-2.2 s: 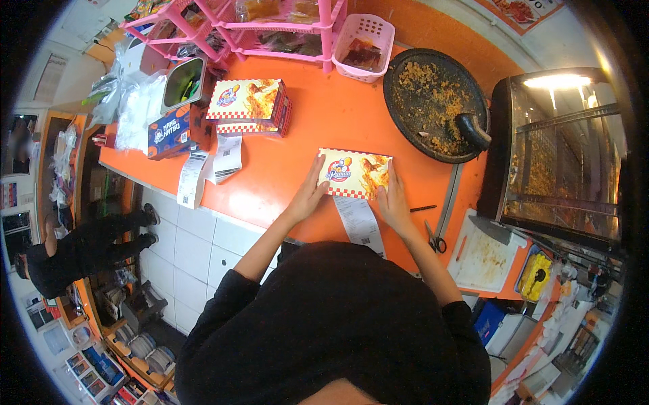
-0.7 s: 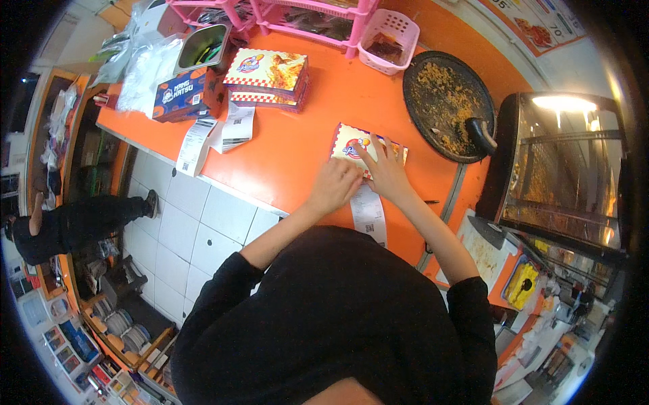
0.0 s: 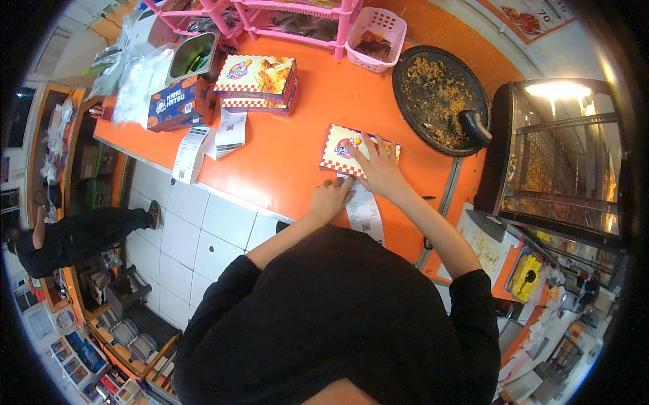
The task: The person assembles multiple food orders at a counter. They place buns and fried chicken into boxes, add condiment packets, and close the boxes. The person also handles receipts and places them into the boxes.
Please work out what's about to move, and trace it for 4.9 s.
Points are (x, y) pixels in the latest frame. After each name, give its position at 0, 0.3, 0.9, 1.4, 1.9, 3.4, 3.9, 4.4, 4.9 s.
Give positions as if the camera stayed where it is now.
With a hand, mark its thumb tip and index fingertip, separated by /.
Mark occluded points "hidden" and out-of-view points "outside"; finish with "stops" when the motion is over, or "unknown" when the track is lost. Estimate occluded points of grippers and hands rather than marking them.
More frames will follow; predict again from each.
long white order receipt: hidden hidden (56, 208) (56, 208) (56, 208) (355, 115) (460, 140) (456, 191) (455, 261)
left hand: (351, 193)/(351, 177) (353, 195)/(351, 179) (352, 195)/(352, 179) (355, 162)/(357, 137) (357, 163)/(354, 133) (347, 164)/(352, 134) (344, 160)/(353, 139) (363, 137)/(362, 103) (411, 193)/(423, 167)
right hand: (360, 176)/(347, 143) (359, 177)/(347, 144) (357, 175)/(346, 144) (359, 179)/(351, 150) (352, 179)/(364, 140) (412, 115)/(415, 99) (454, 136)/(456, 112) (467, 172)/(471, 155) (451, 270)/(466, 259)

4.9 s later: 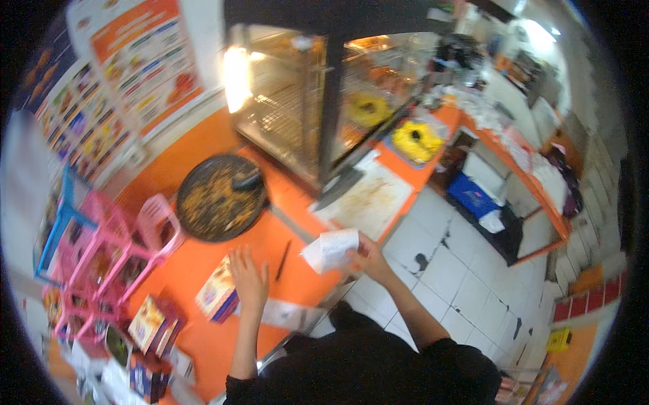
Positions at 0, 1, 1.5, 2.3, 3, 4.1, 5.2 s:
long white order receipt: (332, 250) (439, 28) (426, 31) stops
purple folding food box: (350, 3) hidden hidden (463, 38) (442, 132) (418, 185) (387, 175)
left hand: (271, 266)/(254, 247) (411, 149)/(403, 141) (438, 147)/(430, 141) (463, 119)/(448, 111) (458, 143)/(448, 139) (407, 206)/(397, 205) (438, 135)/(432, 130)
right hand: (347, 251)/(344, 232) (424, 4)/outside (412, 7)/outside (472, 62)/(475, 58) (444, 132)/(440, 105) (440, 154)/(430, 141) (427, 129)/(418, 122)

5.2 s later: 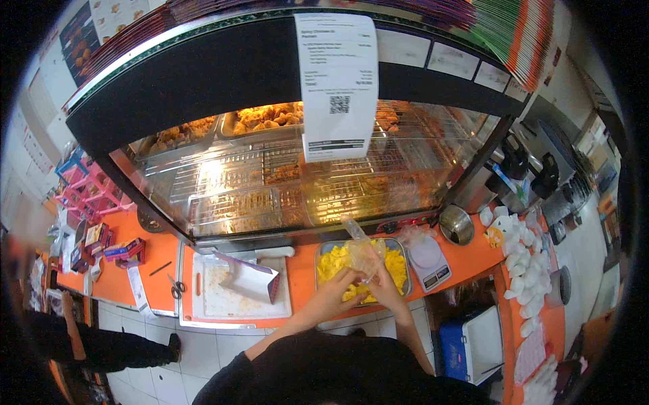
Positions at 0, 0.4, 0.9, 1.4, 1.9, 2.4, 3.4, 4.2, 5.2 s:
steel rice cooker lid: (542, 162) (542, 162) (542, 162) (542, 162) (545, 155) (554, 123) (532, 143) (551, 170) hidden
white wrapped rice ball: hidden hidden hidden hidden hidden (525, 171) (558, 206) (444, 320) (266, 342)
sliding glass warmer door: (390, 167) (390, 167) (390, 167) (390, 167) (390, 167) (390, 167) (390, 167) (411, 154) (302, 175)
left hand: (359, 291)/(359, 279) (436, 292)/(442, 281) (485, 270)/(483, 262) (525, 273)/(531, 272) (546, 194)/(549, 193) (574, 133)/(577, 127) (563, 179)/(568, 176) (432, 321)/(412, 310) (262, 342)/(254, 332)
right hand: (371, 270)/(371, 252) (458, 267)/(450, 249) (505, 246)/(483, 233) (546, 232)/(538, 223) (563, 224)/(561, 227) (521, 174)/(519, 172) (559, 217)/(557, 200) (438, 193)/(446, 170) (356, 125)/(350, 110)

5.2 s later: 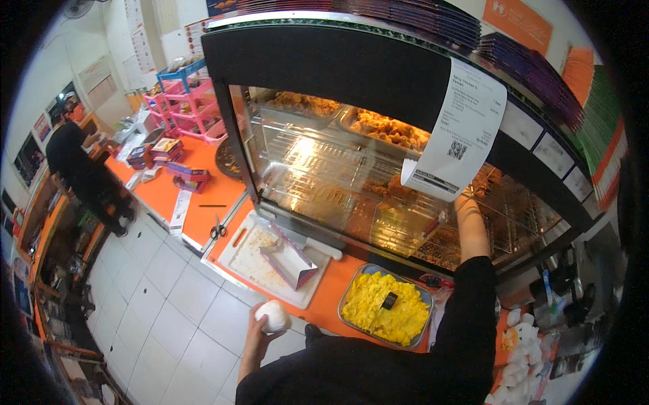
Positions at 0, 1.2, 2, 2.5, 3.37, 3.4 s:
purple folding food box: (289, 260) (294, 257) (291, 246) (287, 249) (274, 247) (274, 247)
white wrapped rice ball: (272, 317) hidden (258, 244) stops
fried chicken piece: hidden (319, 307) (293, 248) (289, 254) (281, 258) (281, 258)
left hand: (266, 315)/(264, 304) (294, 253)/(293, 239) (271, 251)/(281, 233) (269, 257)/(280, 235) (305, 320)/(319, 291) (314, 324)/(327, 292)
right hand: (449, 175)/(450, 159) (334, 322)/(345, 308) (298, 258)/(311, 251) (299, 269)/(294, 261) (346, 267)/(383, 266) (353, 271)/(391, 271)

